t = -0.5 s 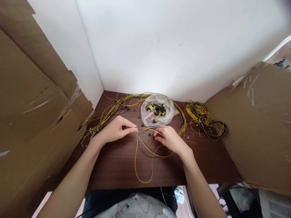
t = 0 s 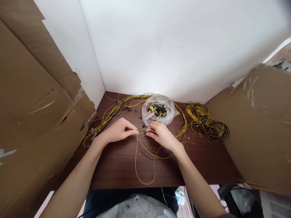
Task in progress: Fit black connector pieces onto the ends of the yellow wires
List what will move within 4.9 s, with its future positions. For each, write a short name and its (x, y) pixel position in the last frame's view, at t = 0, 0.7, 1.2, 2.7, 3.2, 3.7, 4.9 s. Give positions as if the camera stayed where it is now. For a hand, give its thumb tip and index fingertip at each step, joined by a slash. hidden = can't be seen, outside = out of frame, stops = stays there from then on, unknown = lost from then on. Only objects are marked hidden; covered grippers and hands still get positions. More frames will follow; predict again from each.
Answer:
right hand: (148, 133)/(147, 133) (141, 118)/(138, 115) (129, 112)/(129, 109) (118, 108)/(120, 106) (126, 110)/(128, 110) (136, 101)/(137, 106) (124, 104)/(125, 104)

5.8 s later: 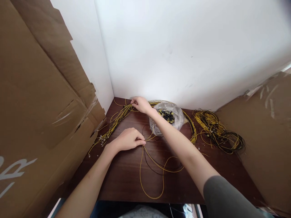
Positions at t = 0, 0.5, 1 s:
long bundle of yellow and black wires: (132, 106) (132, 111) (129, 114)
right hand: (134, 104)/(131, 104) (135, 108)/(134, 110) (126, 110)/(128, 106)

